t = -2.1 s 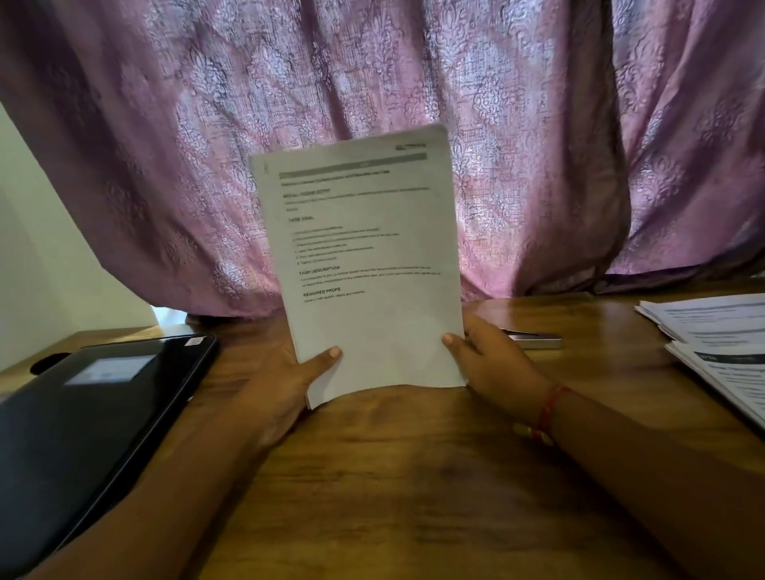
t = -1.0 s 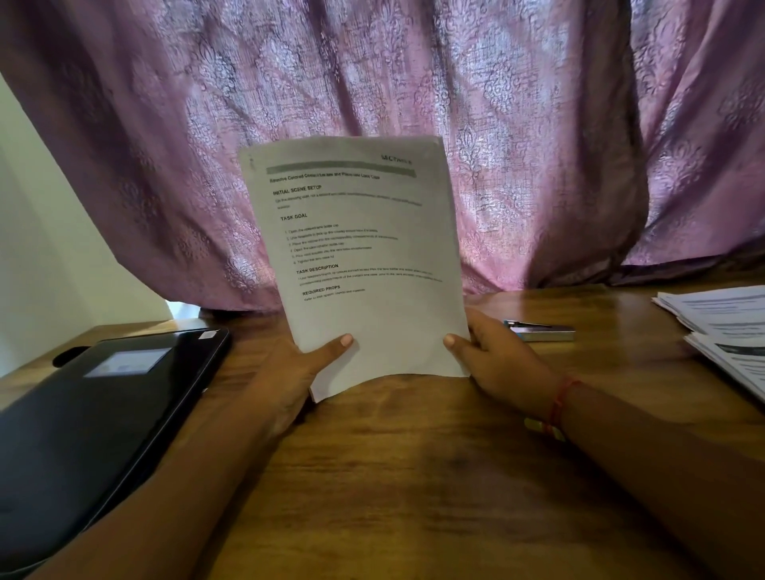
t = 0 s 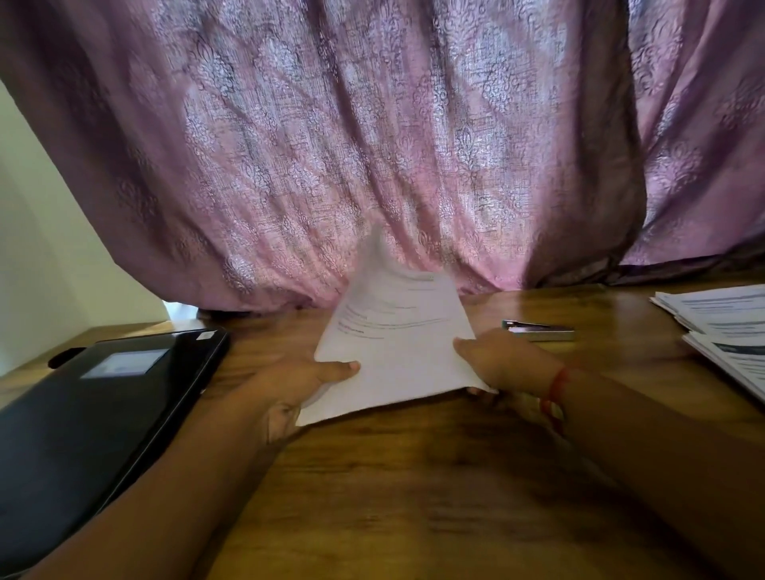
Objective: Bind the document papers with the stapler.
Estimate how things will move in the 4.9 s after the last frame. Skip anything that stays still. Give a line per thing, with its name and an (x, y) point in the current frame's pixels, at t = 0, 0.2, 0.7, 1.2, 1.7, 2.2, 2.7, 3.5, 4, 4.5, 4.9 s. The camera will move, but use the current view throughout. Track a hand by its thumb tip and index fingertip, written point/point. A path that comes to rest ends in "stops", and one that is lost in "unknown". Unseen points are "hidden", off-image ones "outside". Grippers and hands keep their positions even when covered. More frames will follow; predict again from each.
paper stack with grey header: (394, 329) (384, 311) (372, 266) (374, 268) (408, 265) (373, 284) (381, 297) (397, 340) (386, 343) (378, 338) (377, 338)
left hand: (366, 361)/(364, 334) (354, 352)/(359, 319) (349, 342)/(342, 315) (352, 350)/(352, 319) (348, 329)/(367, 330) (389, 364)/(397, 364) (367, 328)/(404, 363) (383, 344)/(406, 357) (395, 367)/(410, 378) (391, 363)/(400, 372) (392, 360)/(403, 377)
right hand: (459, 341)/(459, 362) (445, 319)/(440, 326) (443, 327)/(436, 306) (441, 327)/(426, 319) (457, 317)/(445, 312) (431, 324)/(413, 334) (439, 315)/(419, 326) (440, 317)/(422, 327) (431, 325)/(414, 336) (423, 340)/(409, 358) (421, 343)/(407, 358)

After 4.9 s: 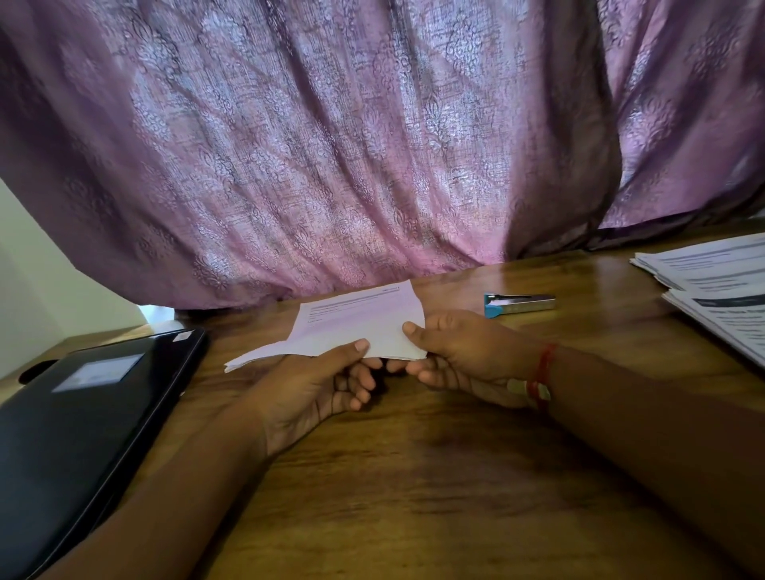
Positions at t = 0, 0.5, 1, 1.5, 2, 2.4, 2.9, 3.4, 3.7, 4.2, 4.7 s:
metal stapler with blue tip: (520, 304) (520, 304) (520, 304) (520, 304) (520, 304) (520, 304) (520, 304) (520, 304) (520, 304) (520, 304) (505, 307)
left hand: (368, 344)/(381, 361) (367, 336)/(386, 363) (376, 341)/(388, 368) (374, 339)/(385, 368) (383, 345)/(392, 370) (381, 343)/(391, 374) (375, 339)/(390, 373) (379, 344)/(392, 376) (379, 345)/(389, 379) (378, 342)/(387, 373) (376, 341)/(383, 372)
right hand: (398, 324)/(386, 341) (392, 334)/(398, 356) (393, 330)/(393, 363) (391, 339)/(394, 363) (388, 345)/(385, 369) (387, 346)/(385, 369) (385, 342)/(393, 366) (383, 339)/(388, 367) (380, 342)/(389, 370) (392, 345)/(401, 364) (496, 314)/(507, 305)

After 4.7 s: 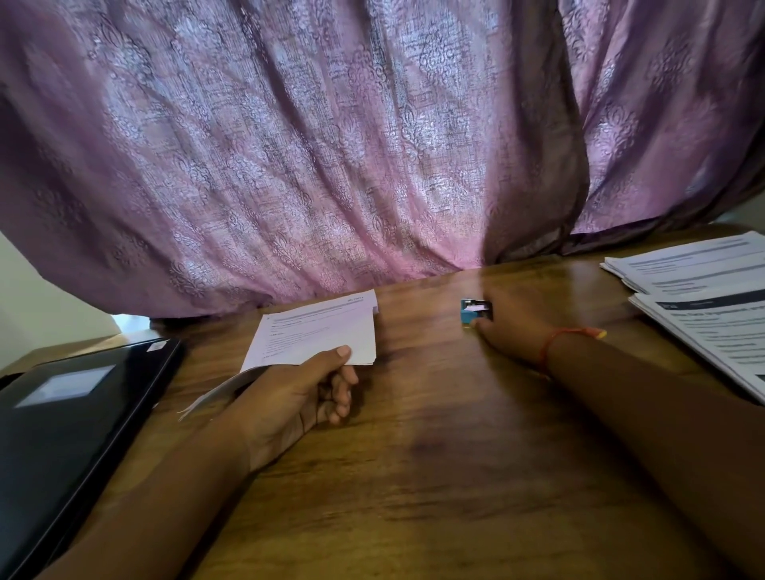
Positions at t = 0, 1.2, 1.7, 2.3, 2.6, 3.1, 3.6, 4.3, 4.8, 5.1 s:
metal stapler with blue tip: (480, 312) (398, 333) (401, 335) (398, 336) (397, 340) (392, 340) (391, 369) stops
left hand: (351, 349)/(358, 379) (349, 346)/(359, 380) (348, 343)/(366, 383) (347, 347)/(365, 381) (346, 346)/(363, 380) (349, 351)/(359, 382) (339, 343)/(351, 372) (346, 350)/(354, 385) (351, 356)/(357, 389) (338, 338)/(350, 381)
right hand: (473, 318)/(483, 310) (370, 335)/(370, 339) (363, 353)/(372, 345) (362, 355)/(360, 342) (366, 370)/(363, 348) (364, 348)/(361, 350) (368, 339)/(362, 370) (364, 336)/(358, 372) (359, 339)/(359, 379) (358, 339)/(354, 375)

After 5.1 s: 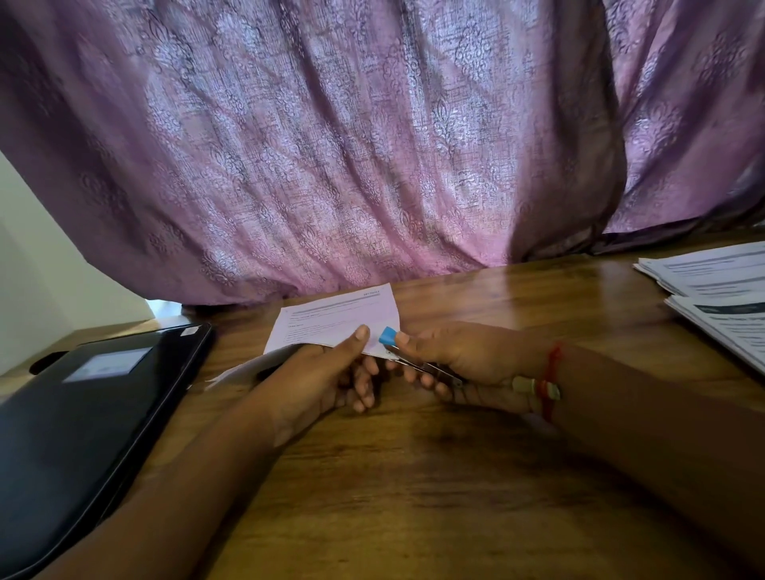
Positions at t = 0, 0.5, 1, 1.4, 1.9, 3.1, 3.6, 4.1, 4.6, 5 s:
paper stack with grey header: (332, 323) (332, 325) (335, 323) (346, 324) (342, 326) (275, 381) (274, 386) (257, 384) stops
metal stapler with blue tip: (418, 360) (410, 358) (451, 317) (509, 316) (533, 325) stops
left hand: (369, 328)/(379, 371) (368, 332)/(371, 374) (366, 331)/(369, 369) (372, 338)/(375, 374) (385, 342)/(386, 385) (277, 355)/(244, 347) (277, 357)/(244, 344) (266, 350)/(234, 345) (549, 330)/(536, 337) outside
right hand: (388, 331)/(383, 366) (387, 335)/(385, 367) (445, 319)/(469, 338) (493, 327)/(514, 316) (394, 331)/(389, 336) (336, 388)/(361, 397) (337, 382)/(361, 392) (337, 372)/(352, 378) (674, 279)/(665, 282) outside

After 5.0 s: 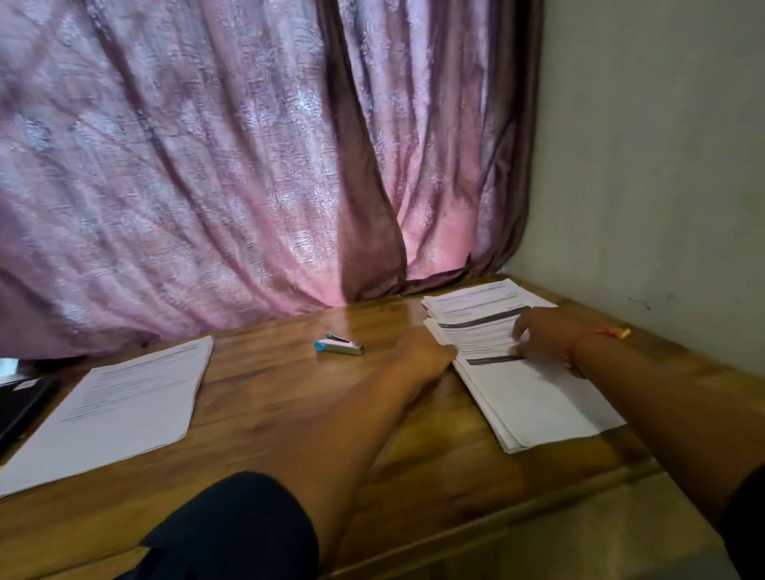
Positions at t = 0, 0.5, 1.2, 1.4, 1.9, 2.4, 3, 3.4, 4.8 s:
paper stack with black bands: (520, 373) (540, 369) (315, 296) (243, 285) (185, 289) (189, 295) (191, 324) (197, 339) (222, 334)
left hand: (454, 346)/(451, 344) (470, 346)/(468, 335) (252, 287)/(263, 275) (195, 275)/(200, 268) (181, 333)/(182, 318) (194, 353)/(189, 340) (171, 347)/(187, 339) (180, 356)/(191, 344) (192, 355)/(226, 361)
right hand: (507, 352)/(514, 340) (506, 351)/(515, 338) (365, 287)/(364, 298) (314, 290)/(310, 287) (280, 319)/(278, 303) (280, 339)/(278, 330) (280, 326)/(268, 328) stops

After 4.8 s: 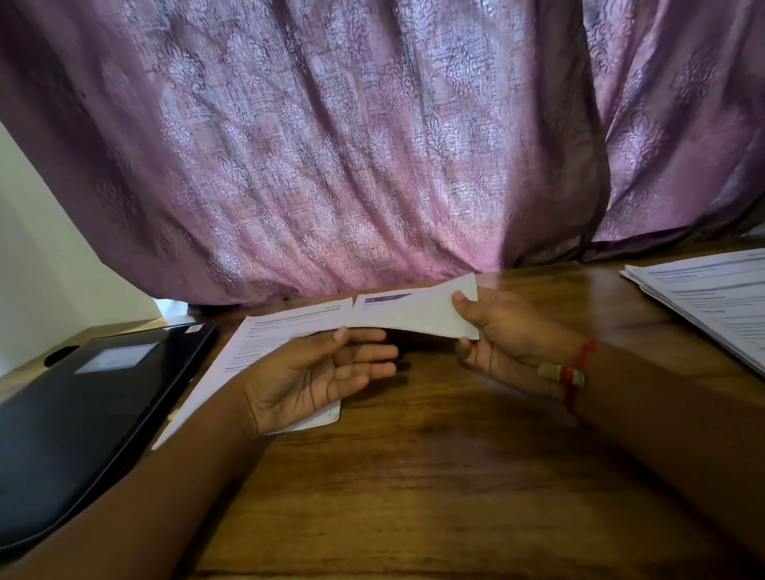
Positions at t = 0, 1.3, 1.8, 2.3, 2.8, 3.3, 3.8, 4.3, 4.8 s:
paper stack with black bands: (412, 311) (384, 326) stops
left hand: (360, 331)/(389, 337) (397, 342)/(410, 367) (394, 340)/(407, 364) (395, 339)/(405, 372) (397, 339)/(406, 368) (400, 341)/(411, 369) (402, 346)/(413, 373) stops
right hand: (449, 294)/(433, 294) (424, 315)/(404, 320) (423, 343)/(420, 362) (416, 344)/(415, 365) (426, 321)/(434, 352) (419, 324)/(426, 356) (416, 350)/(420, 371) (420, 357)/(420, 373) (478, 295)/(494, 306)

